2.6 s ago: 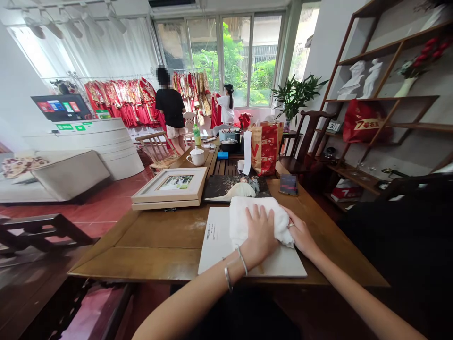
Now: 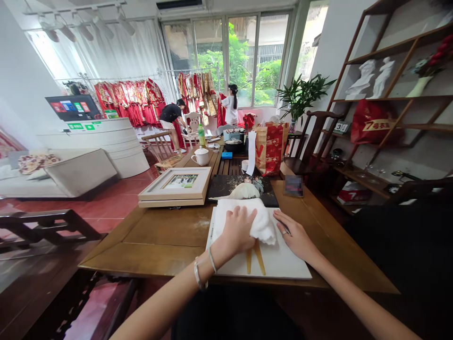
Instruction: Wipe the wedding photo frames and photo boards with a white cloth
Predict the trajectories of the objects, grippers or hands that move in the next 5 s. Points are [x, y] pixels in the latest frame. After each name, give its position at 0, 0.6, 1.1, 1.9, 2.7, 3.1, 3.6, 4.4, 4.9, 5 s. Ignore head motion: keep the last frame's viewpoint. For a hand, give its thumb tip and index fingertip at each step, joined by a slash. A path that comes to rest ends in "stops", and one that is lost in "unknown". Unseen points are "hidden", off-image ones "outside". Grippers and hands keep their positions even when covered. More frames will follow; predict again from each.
white cloth: [243, 222] [237, 237] [229, 273] [218, 232] [219, 229] [223, 246] [231, 243] [238, 226] [248, 243] [249, 231]
left hand: [251, 236]/[256, 210] [247, 256]/[248, 218] [221, 308]/[244, 247] [215, 253]/[231, 220] [218, 251]/[233, 217] [216, 272]/[237, 229] [226, 269]/[244, 227] [245, 246]/[250, 214] [258, 270]/[261, 226] [260, 251]/[261, 215]

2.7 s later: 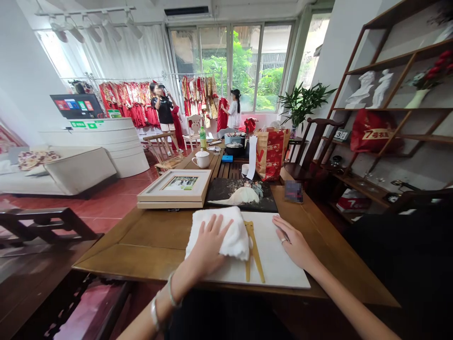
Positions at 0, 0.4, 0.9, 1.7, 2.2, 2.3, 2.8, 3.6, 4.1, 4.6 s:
white cloth: [218, 234] [222, 251] [230, 249] [238, 232] [247, 249] [248, 237] [265, 283] [275, 266] [262, 229] [269, 272]
left hand: [216, 257]/[232, 223] [214, 279]/[236, 235] [224, 276]/[243, 233] [243, 253]/[250, 220] [256, 278]/[260, 232] [259, 258]/[261, 221] [286, 326]/[282, 264] [293, 301]/[289, 252] [278, 249]/[272, 218] [288, 303]/[283, 254]
right hand: [277, 230]/[270, 220] [276, 231]/[269, 221] [279, 230]/[271, 220] [278, 230]/[272, 221] [278, 230]/[271, 221] [278, 231]/[271, 221] [278, 229]/[269, 220] [289, 220]/[279, 215] [288, 224]/[282, 217] [284, 228]/[276, 219]

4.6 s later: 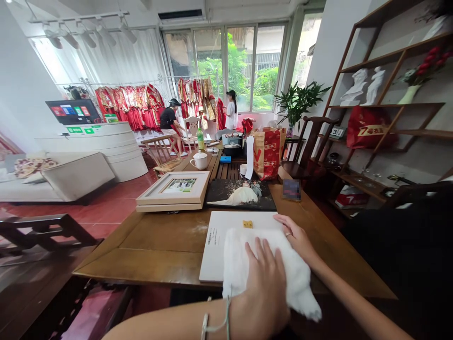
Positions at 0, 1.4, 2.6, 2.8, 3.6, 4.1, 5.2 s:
white cloth: [268, 269] [258, 284] [243, 240] [233, 222] [221, 226] [225, 263] [230, 225]
left hand: [286, 298]/[281, 251] [278, 321]/[274, 262] [247, 257]/[256, 228] [239, 238]/[243, 215] [226, 241]/[232, 216] [225, 295]/[242, 247] [238, 238]/[241, 217]

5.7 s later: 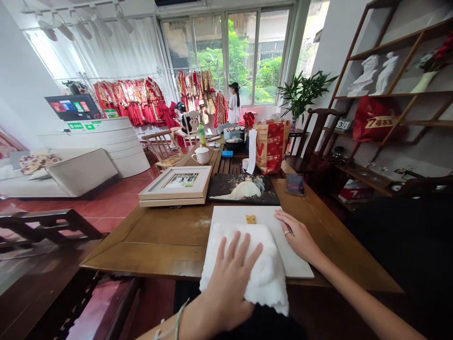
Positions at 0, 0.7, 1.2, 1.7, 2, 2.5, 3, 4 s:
white cloth: [245, 264] [255, 252] [255, 226] [272, 257] [265, 229] [278, 282] [256, 217] [251, 227]
left hand: [252, 298]/[262, 246] [267, 288]/[276, 242] [269, 247]/[270, 215] [296, 293]/[292, 242] [285, 251]/[281, 217] [305, 324]/[305, 269] [274, 234]/[268, 208] [264, 247]/[266, 217]
right hand: [282, 223]/[272, 216] [282, 224]/[272, 217] [282, 224]/[272, 214] [288, 216]/[279, 212] [289, 221]/[282, 211] [288, 213]/[280, 209] [285, 220]/[278, 211] [280, 226]/[272, 215]

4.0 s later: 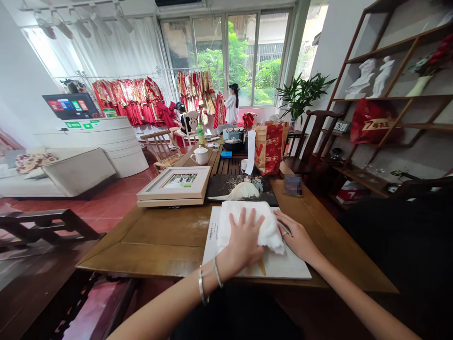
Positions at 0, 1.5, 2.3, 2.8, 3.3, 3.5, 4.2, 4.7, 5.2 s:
white cloth: [249, 227] [246, 221] [243, 255] [232, 234] [226, 233] [222, 218] [216, 233] [213, 257] [222, 233]
left hand: [263, 247]/[264, 217] [258, 239]/[258, 211] [253, 283]/[258, 236] [240, 257]/[246, 222] [231, 253]/[241, 221] [231, 230]/[235, 208] [218, 251]/[231, 222] [204, 287]/[233, 241] [226, 252]/[236, 221]

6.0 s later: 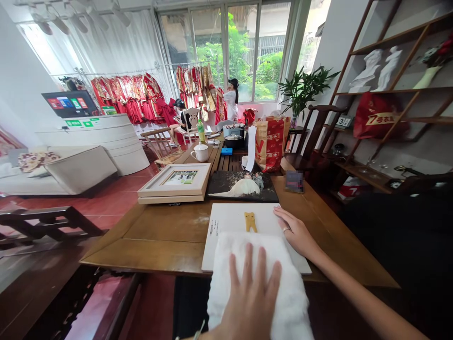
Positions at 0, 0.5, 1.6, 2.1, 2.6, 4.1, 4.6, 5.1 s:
white cloth: [258, 285] [251, 220] [268, 254] [259, 233] [260, 280] [242, 218] [222, 249] [227, 217]
left hand: [273, 323]/[278, 262] [271, 238]/[264, 209] [289, 275]/[279, 231] [276, 254]/[272, 222] [279, 321]/[280, 261] [257, 233]/[256, 207] [222, 280]/[237, 234] [237, 231]/[242, 210]

